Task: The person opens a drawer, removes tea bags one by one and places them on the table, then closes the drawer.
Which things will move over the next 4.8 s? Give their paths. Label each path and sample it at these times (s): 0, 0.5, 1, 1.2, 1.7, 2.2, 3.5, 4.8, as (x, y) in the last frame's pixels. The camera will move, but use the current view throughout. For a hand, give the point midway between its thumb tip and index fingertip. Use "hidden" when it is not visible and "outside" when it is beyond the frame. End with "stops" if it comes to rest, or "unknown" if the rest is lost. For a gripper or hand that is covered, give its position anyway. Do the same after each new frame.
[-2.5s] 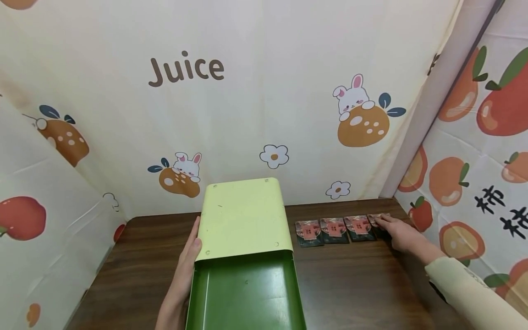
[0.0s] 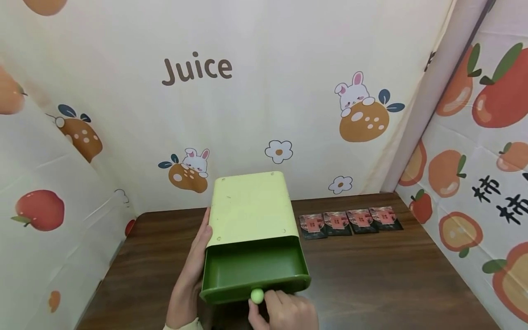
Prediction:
green drawer with round knob: (255, 272) (253, 255) (253, 246) stops
green drawer with round knob: hidden (241, 269) (241, 269) (241, 269) (256, 265) (260, 282) stops
left hand: (207, 216) (207, 216) (211, 220) (216, 224) (216, 223) (216, 223) (216, 221) (216, 225)
right hand: (261, 315) (254, 276) (254, 264) (254, 267) (257, 284) (262, 322) (268, 322) (256, 273)

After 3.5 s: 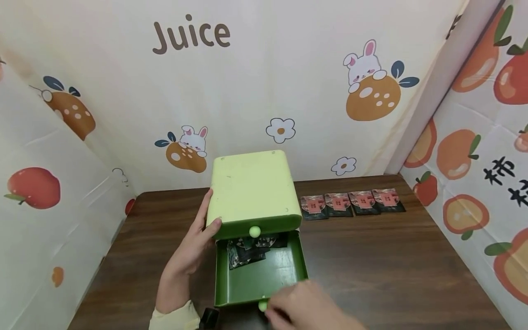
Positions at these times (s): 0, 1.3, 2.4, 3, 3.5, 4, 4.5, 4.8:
green tea bag: (269, 243) hidden (325, 247) (324, 225) (314, 241) stops
right hand: (268, 305) (256, 255) (321, 248) (327, 232) (316, 247) stops

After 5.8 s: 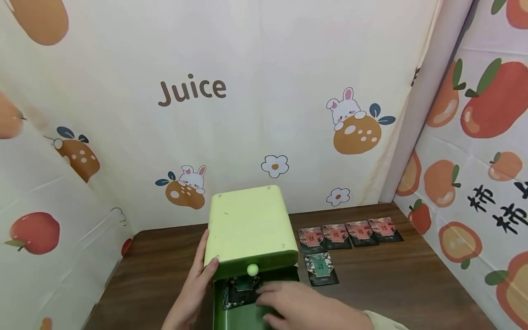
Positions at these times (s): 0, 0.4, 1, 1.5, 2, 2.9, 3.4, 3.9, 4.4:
green tea bag: (244, 284) (240, 286) (244, 292) (253, 296) (267, 300) (350, 278) (342, 262) stops
right hand: (258, 311) (241, 300) (245, 302) (245, 309) (270, 328) (352, 283) (347, 262) (343, 274) (343, 273)

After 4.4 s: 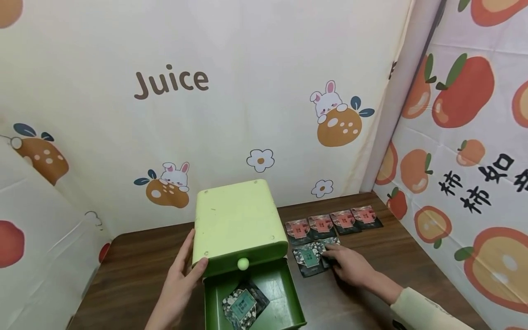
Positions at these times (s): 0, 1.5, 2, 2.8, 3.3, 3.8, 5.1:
green tea bag: (244, 305) (244, 305) (230, 304) (229, 302) (248, 300) (301, 284) (348, 245)
right hand: (330, 262) (257, 308) (247, 316) (237, 311) (269, 303) (312, 282) (358, 246)

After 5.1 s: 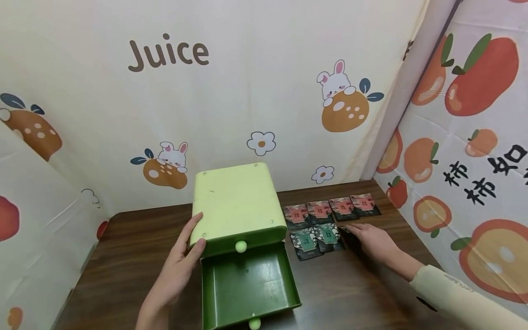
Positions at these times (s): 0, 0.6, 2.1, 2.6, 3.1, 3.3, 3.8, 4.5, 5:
green drawer with round knob: (249, 286) (249, 286) (250, 286) (248, 275) (245, 260) (245, 258) (245, 255) (245, 254) (246, 260)
green drawer with round knob: hidden hidden hidden hidden hidden (234, 271) (234, 271) (245, 267) (246, 274)
left hand: (201, 227) (200, 228) (200, 230) (200, 229) (201, 229) (200, 229) (207, 236) stops
right hand: (356, 234) (353, 239) outside (253, 311) (247, 274) (247, 271) (245, 269) (249, 281) (250, 286)

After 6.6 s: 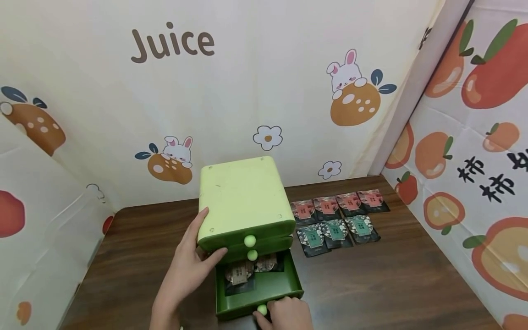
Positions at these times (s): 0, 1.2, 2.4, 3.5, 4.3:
beige tea bag: (239, 278) (239, 278) hidden (242, 297) (324, 284)
left hand: (215, 231) (203, 220) (203, 224) stops
right hand: (265, 324) (246, 301) (229, 289) (233, 305) (321, 284)

